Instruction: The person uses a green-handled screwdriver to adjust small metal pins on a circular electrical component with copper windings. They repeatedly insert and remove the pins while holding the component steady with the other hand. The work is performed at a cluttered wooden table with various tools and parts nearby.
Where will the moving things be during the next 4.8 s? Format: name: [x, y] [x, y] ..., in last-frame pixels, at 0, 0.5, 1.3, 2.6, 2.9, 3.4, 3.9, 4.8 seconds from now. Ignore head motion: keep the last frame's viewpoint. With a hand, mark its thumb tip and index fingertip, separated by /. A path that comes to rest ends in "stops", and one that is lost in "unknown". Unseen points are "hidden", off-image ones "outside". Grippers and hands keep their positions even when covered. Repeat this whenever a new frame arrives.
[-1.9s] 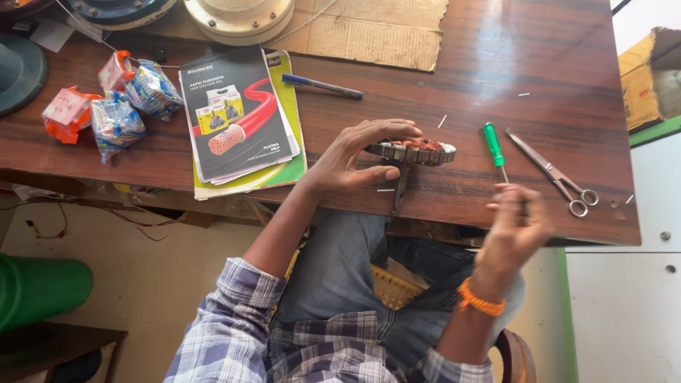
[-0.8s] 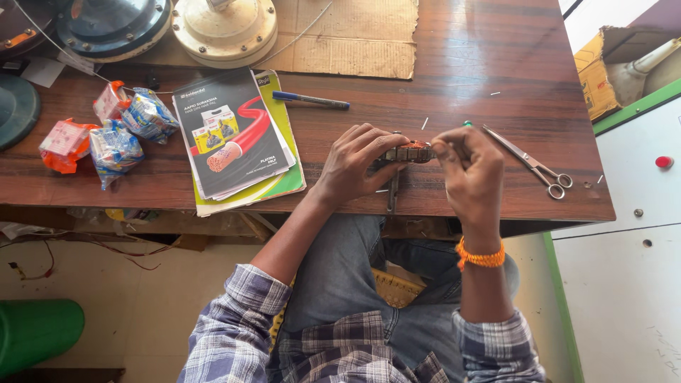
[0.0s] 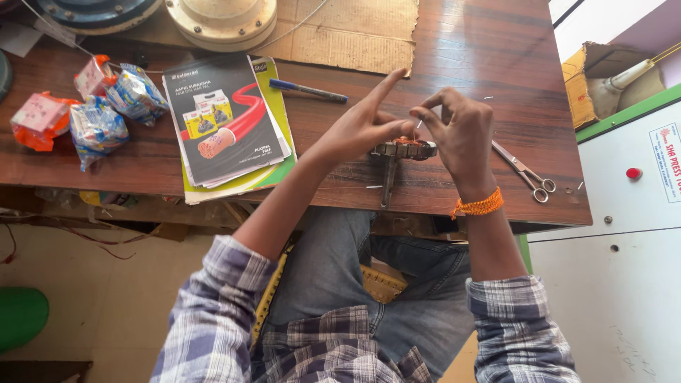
copper-wound stator with shaft: [402, 149] [399, 150] [407, 159] [401, 157] [400, 155] [405, 166] stops
left hand: [415, 128]/[401, 59] [405, 143]/[421, 64] [411, 171]/[422, 147] [399, 148]/[431, 83] [404, 164]/[420, 117] [419, 174]/[413, 153] [421, 150]/[407, 83] [410, 183]/[419, 149]
right hand: [413, 109]/[426, 107] [404, 162]/[410, 160] [437, 157]/[438, 153] [392, 178]/[397, 179] [413, 187]/[416, 188] [435, 155]/[442, 158] [417, 135]/[422, 131] [425, 191]/[428, 195]

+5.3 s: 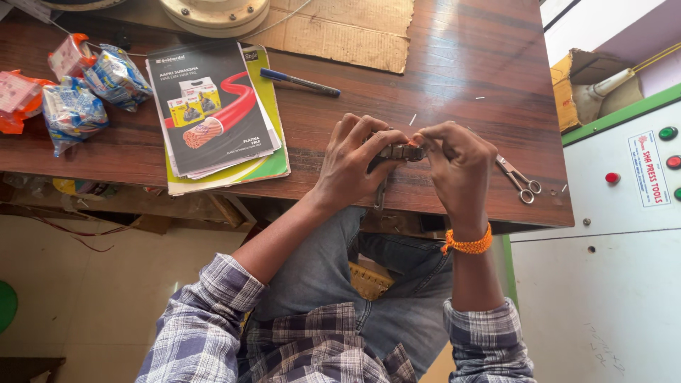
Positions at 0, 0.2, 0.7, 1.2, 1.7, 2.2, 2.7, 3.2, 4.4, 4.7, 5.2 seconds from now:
left hand: [400, 165]/[402, 137] [407, 166]/[401, 110] [400, 146]/[418, 64] [399, 171]/[412, 126] [404, 170]/[403, 141] [412, 146]/[414, 64] [398, 144]/[427, 101] [406, 167]/[413, 139] [409, 146]/[434, 72] [401, 143]/[423, 86] [415, 169]/[419, 145]
right hand: [421, 134]/[421, 132] [412, 125]/[414, 124] [395, 143]/[402, 141] [409, 182]/[413, 189] [423, 142]/[421, 138] [411, 117]/[421, 117] [383, 185]/[384, 190] [445, 159]/[450, 161] [403, 167]/[410, 166] [397, 182]/[402, 183] [435, 153]/[440, 157]

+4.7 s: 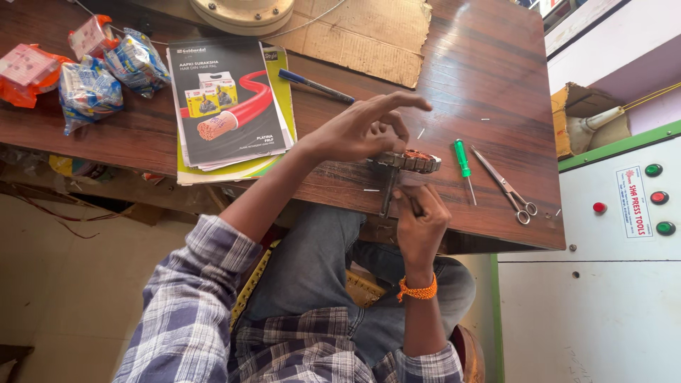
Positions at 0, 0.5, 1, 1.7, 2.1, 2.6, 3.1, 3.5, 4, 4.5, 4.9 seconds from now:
left hand: [408, 154]/[435, 99] [418, 181]/[425, 157] [421, 154]/[413, 91] [410, 168]/[447, 101] [419, 159]/[443, 79] [410, 185]/[429, 138] [407, 177]/[422, 147] [415, 185]/[421, 152] [400, 174]/[413, 134] [403, 172]/[408, 130] [416, 175]/[404, 94]
right hand: [398, 192]/[403, 193] [439, 167]/[444, 171] [422, 138]/[430, 140] [408, 177]/[415, 180] [412, 168]/[418, 174] [418, 193]/[418, 196] [442, 155]/[452, 162] [414, 212]/[415, 213] [419, 202]/[418, 198] [442, 159]/[443, 157] [419, 131]/[419, 131]

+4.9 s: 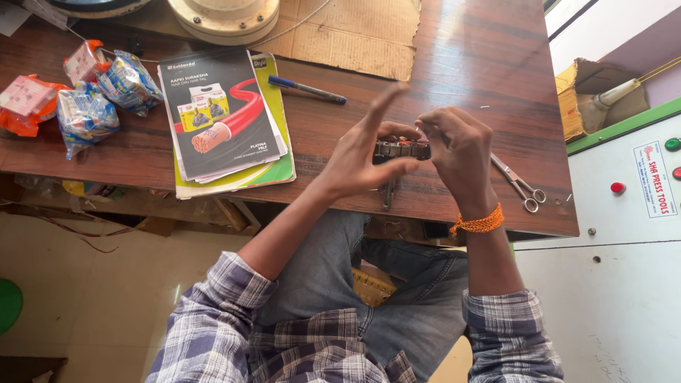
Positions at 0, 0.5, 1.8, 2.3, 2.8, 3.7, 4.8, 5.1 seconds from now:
left hand: [418, 165]/[398, 82] [418, 145]/[432, 56] [418, 169]/[419, 141] [429, 140]/[426, 57] [421, 143]/[446, 84] [415, 171]/[418, 141] [408, 145]/[445, 105] [410, 176]/[426, 146]
right hand: [418, 119]/[418, 119] [410, 150]/[419, 151] [447, 132]/[453, 140] [420, 117]/[430, 118] [397, 176]/[403, 180] [429, 133]/[435, 132] [397, 186]/[401, 197] [444, 201]/[443, 211]

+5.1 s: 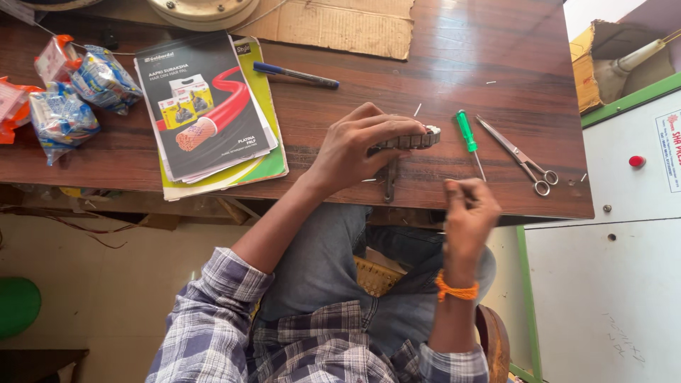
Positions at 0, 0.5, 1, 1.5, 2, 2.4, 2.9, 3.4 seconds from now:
copper-wound stator with shaft: [402, 138] [385, 143] stops
dark marker pen with blue cap: [297, 76] [297, 76] [285, 90] [395, 263] [435, 242] [493, 214] [470, 194] [473, 191]
left hand: [412, 158]/[428, 126] [388, 155]/[404, 98] [289, 82]/[291, 58] [380, 273]/[370, 266] [340, 269]/[333, 279] [373, 280]/[365, 277] [376, 278]/[369, 280] [378, 275]/[372, 275]
right hand: [450, 182]/[449, 193] [452, 247]/[451, 256] [460, 242]/[453, 251] [375, 253]/[366, 243] [537, 301]/[530, 279] [462, 195]/[485, 177] [434, 175]/[445, 169] [442, 170]/[448, 165]

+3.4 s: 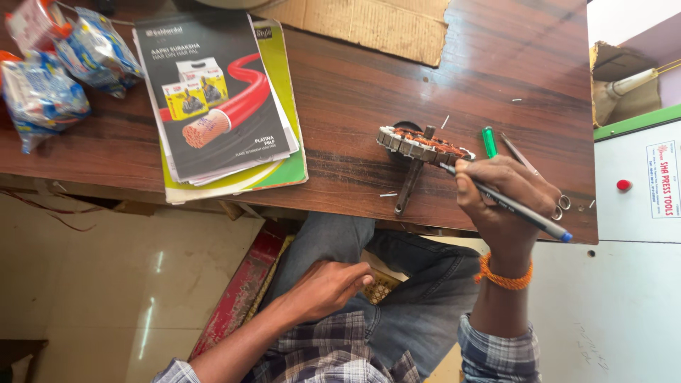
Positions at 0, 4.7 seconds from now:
dark marker pen with blue cap: [505, 202] [345, 138]
left hand: [371, 279]/[364, 279] [325, 136]/[325, 121]

